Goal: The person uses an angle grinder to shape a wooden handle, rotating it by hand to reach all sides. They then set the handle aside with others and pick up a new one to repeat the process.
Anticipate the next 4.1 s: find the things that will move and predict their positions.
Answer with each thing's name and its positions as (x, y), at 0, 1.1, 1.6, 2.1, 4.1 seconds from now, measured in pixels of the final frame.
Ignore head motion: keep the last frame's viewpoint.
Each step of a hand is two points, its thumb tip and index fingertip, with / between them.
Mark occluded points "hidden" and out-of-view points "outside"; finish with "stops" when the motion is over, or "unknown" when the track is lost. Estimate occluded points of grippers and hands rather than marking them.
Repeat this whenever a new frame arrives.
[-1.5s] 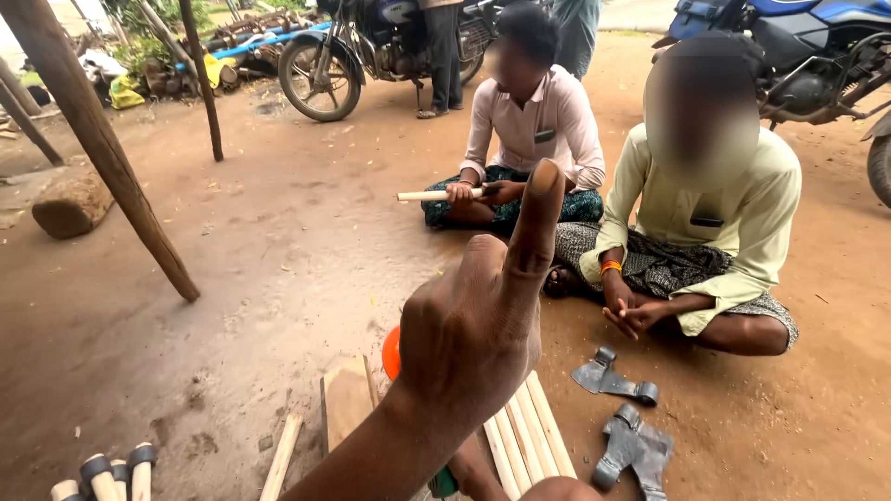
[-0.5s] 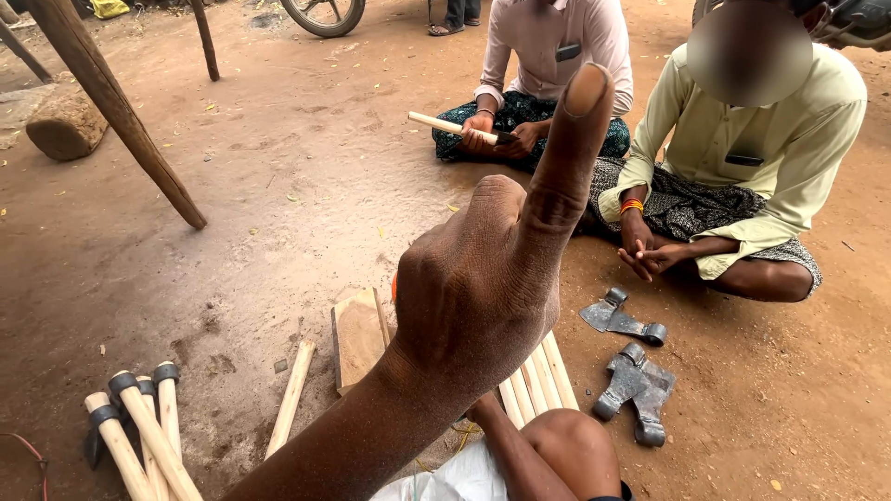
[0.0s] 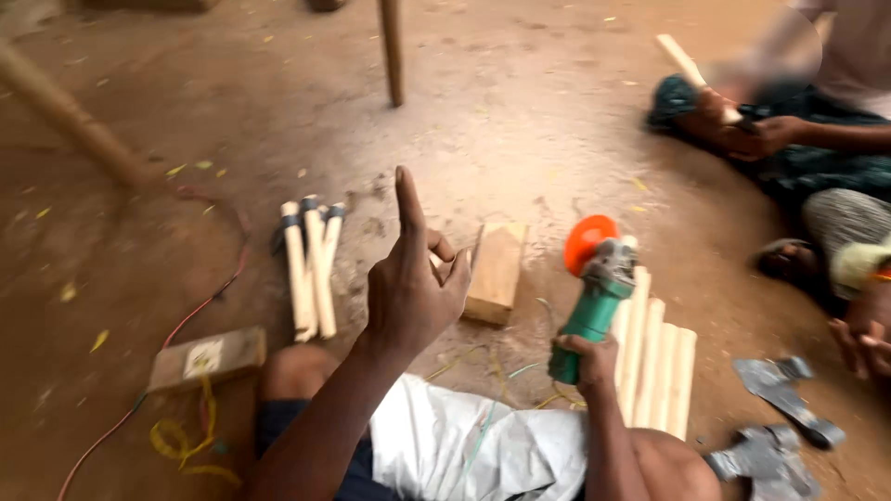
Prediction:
green angle grinder with orange disc: (599, 295) (597, 306) (585, 315) (585, 312) (597, 313)
right hand: (564, 346)/(566, 334) (563, 358)/(573, 342) stops

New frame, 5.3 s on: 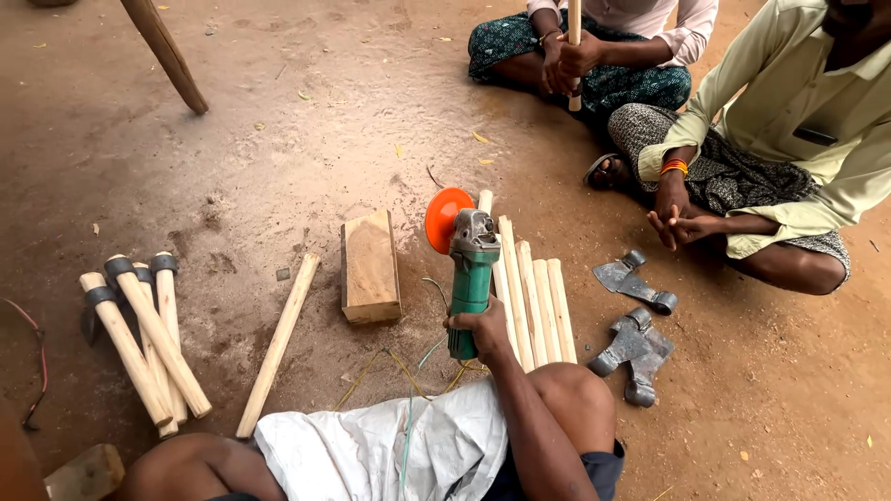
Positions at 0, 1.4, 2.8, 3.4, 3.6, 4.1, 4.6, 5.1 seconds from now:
green angle grinder with orange disc: (471, 267) (482, 269) (481, 272) (477, 298) (490, 268) (478, 261) (486, 291) (490, 266)
pale wooden handle: (278, 345) (296, 347) (233, 168) (343, 344) (340, 327) (330, 309) (195, 105) (328, 208)
left hand: outside/(58, 68) (297, 345)/(284, 350) (238, 249)/(241, 235) (311, 360)/(295, 342) (318, 400)/(297, 379) (309, 378)/(298, 369) (241, 60)/(279, 83) (294, 265)/(285, 292)
right hand: (454, 320)/(458, 298) (470, 325)/(474, 304) (464, 329)/(468, 306) (463, 341)/(463, 323) (474, 322)/(473, 307) (451, 311)/(452, 296) (470, 352)/(470, 335) (475, 319)/(477, 300)

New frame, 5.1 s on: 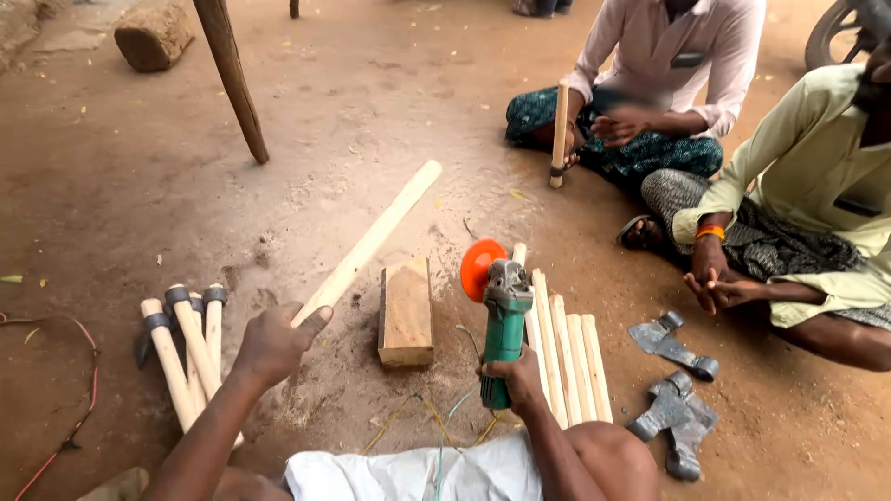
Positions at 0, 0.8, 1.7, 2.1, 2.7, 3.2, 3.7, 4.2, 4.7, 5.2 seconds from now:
green angle grinder with orange disc: (504, 317) (484, 331) (405, 369) (481, 312) (460, 325) (442, 324) (446, 325) (449, 321) (447, 342) (436, 338)
pale wooden handle: (362, 253) (375, 362) (382, 355) (381, 361) (377, 366) (378, 360) (374, 360) (377, 362) (382, 366) (382, 359)
left hand: (327, 303)/(314, 328) (328, 415)/(313, 411) (322, 400)/(317, 399) (321, 406)/(315, 404) (346, 411)/(325, 407) (337, 419)/(319, 418) (344, 405)/(324, 407) (341, 411)/(322, 420) (341, 420)/(318, 433) (354, 401)/(334, 401)
right hand: (487, 368)/(489, 350) (486, 383)/(492, 367) (436, 427)/(440, 392) (487, 362)/(496, 348) (459, 389)/(469, 365) (448, 386)/(457, 371) (447, 384)/(455, 377) (448, 382)/(456, 363) (454, 407)/(460, 383) (445, 398)/(449, 373)

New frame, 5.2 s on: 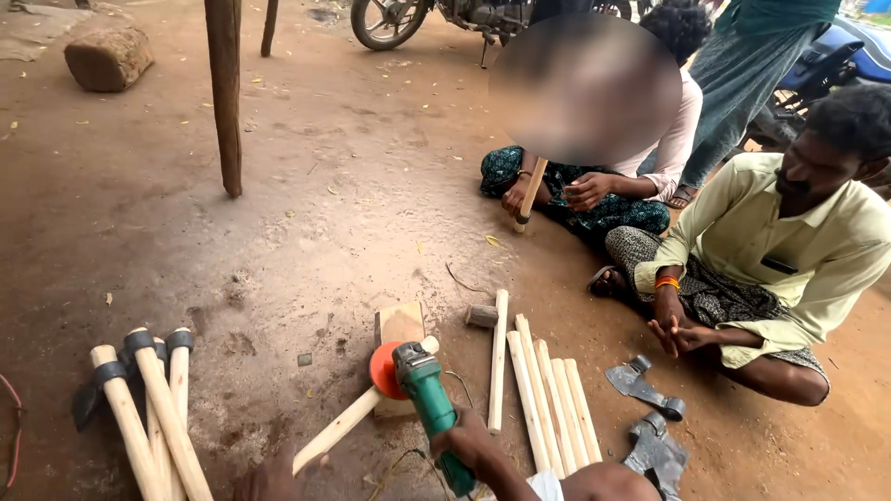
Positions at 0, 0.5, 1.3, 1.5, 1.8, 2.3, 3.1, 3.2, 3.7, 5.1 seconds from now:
green angle grinder with orange disc: (422, 391) (409, 394) (424, 395) (391, 419) (424, 398) (418, 390) (391, 434) (409, 414) (395, 439) (415, 423)
pale wooden handle: (351, 415) (349, 416) (343, 431) (353, 419) (348, 439) (339, 428) (345, 439) stops
left hand: (320, 463)/(294, 464) (314, 459)/(286, 470) (313, 464)/(284, 486) (315, 468)/(282, 493) (302, 481)/(277, 497) outside outside outside (277, 500)/outside outside
right hand: (433, 455)/(433, 428) (424, 459)/(423, 434) (431, 449)/(437, 428) (412, 489)/(412, 466) (432, 454)/(436, 446) (424, 480)/(429, 455) outside/(412, 478) (421, 494)/(425, 468) outside/(430, 471) (422, 498)/(427, 470)

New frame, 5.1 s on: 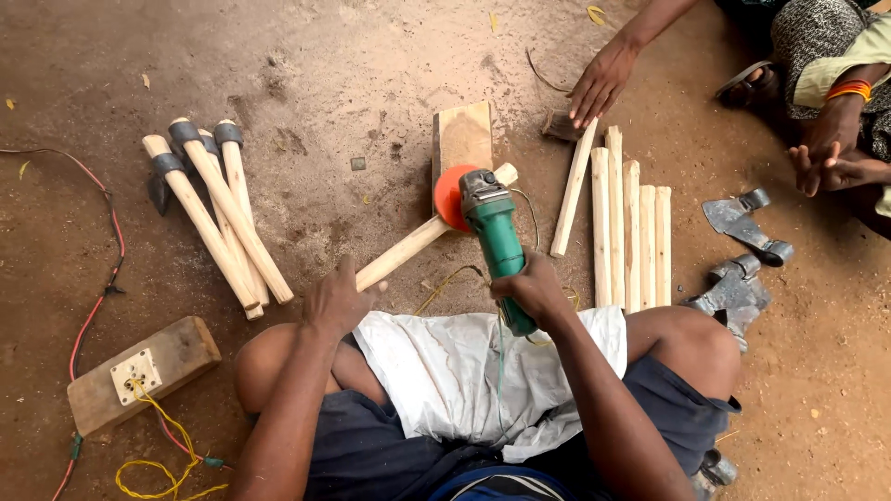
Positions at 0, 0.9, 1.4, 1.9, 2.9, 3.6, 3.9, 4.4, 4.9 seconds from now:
green angle grinder with orange disc: (491, 227) (463, 235) (481, 219) (469, 220) (472, 217) (450, 237) (471, 226) (463, 224) (451, 268)
pale wooden handle: (422, 237) (414, 232) (416, 227) (408, 222) (410, 225) (412, 229) (403, 238) (407, 226) (409, 235)
left hand: (385, 286)/(355, 279) (377, 271)/(352, 274) (369, 271)/(347, 283) (364, 250)/(355, 268) (371, 267)/(351, 284) (380, 262)/(361, 286) (384, 290)/(367, 284) (372, 274)/(350, 284) (373, 295)/(363, 286)
right hand: (493, 296)/(499, 272) (472, 302)/(477, 273) (478, 292)/(484, 276) (484, 280)/(488, 259) (475, 286)/(481, 271) (479, 297)/(482, 276) (483, 285)/(489, 279) (475, 289)/(480, 271) (489, 322)/(491, 294)

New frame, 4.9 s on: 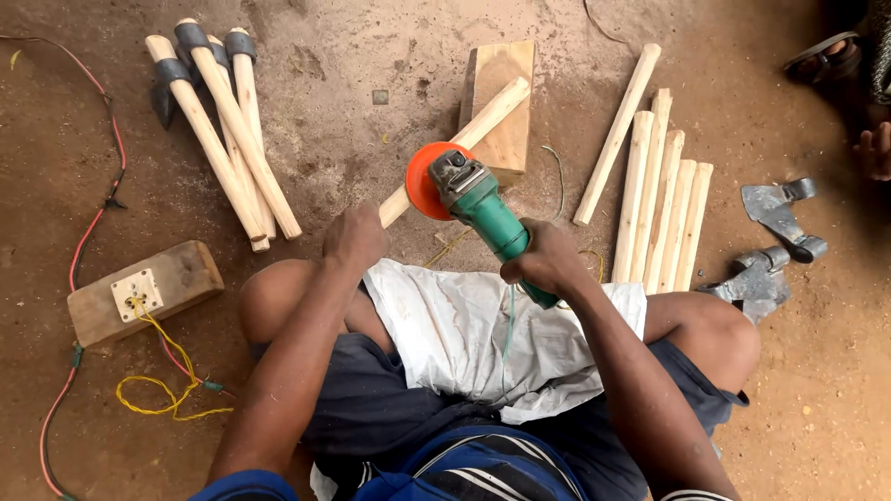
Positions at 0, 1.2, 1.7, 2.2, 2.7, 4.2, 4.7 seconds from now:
green angle grinder with orange disc: (479, 210) (547, 135) (565, 142) (620, 127) (609, 136) (555, 162) (490, 196)
pale wooden handle: (434, 167) (443, 173) (440, 175) (448, 174) (452, 178) (449, 181) (444, 181)
left hand: (388, 228)/(377, 217) (397, 253)/(382, 248) (391, 255)/(382, 249) (397, 231)/(380, 214) (386, 217)/(376, 209) (388, 251)/(384, 237) (389, 258)/(381, 250)
right hand: (514, 274)/(518, 245) (556, 206)/(566, 189) (569, 218)/(580, 193) (611, 195)/(617, 180) (602, 197)/(610, 182) (568, 240)/(576, 211) (527, 257)/(533, 223)

